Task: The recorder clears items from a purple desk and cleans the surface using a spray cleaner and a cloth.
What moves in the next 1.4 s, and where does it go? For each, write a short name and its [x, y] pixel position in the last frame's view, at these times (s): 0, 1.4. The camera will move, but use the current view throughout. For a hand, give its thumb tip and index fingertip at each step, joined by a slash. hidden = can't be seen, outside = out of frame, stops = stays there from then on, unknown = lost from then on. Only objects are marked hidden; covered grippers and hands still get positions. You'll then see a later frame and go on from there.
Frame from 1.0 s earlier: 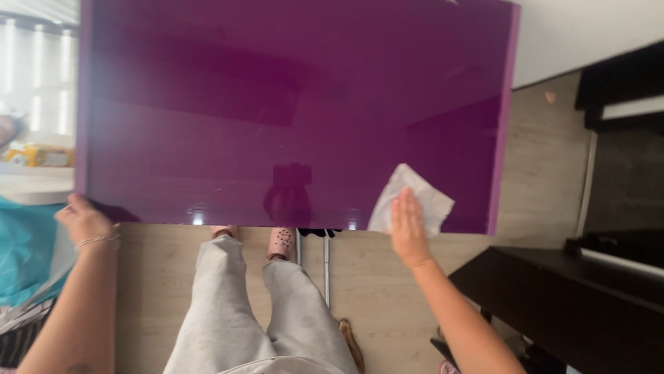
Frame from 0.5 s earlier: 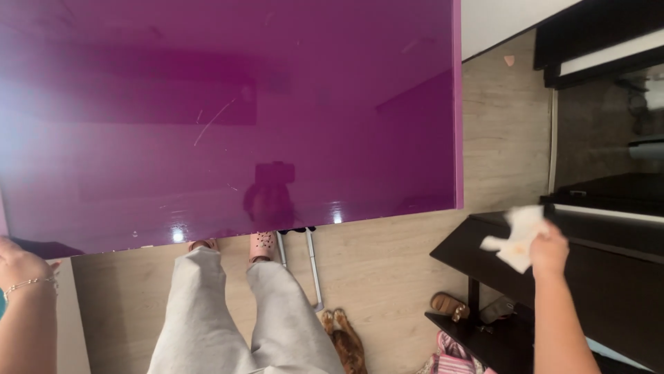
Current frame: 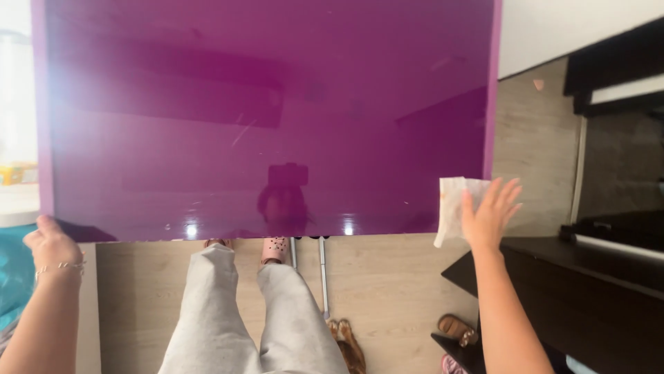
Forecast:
white cleaning cloth: [462, 209] [62, 194]
left hand: [39, 217]/[49, 228] [60, 214]/[86, 212]
right hand: [468, 191]/[502, 180] [23, 180]/[57, 144]

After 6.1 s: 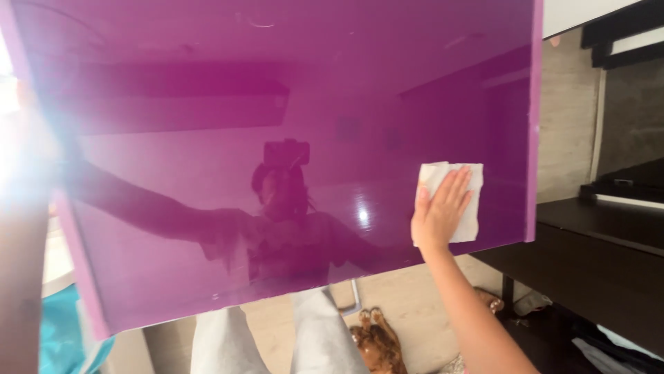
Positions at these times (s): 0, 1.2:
white cleaning cloth: [450, 203] [413, 260]
left hand: outside/[37, 93] [40, 82]/[75, 124]
right hand: [423, 184]/[453, 166] [442, 277]/[431, 267]

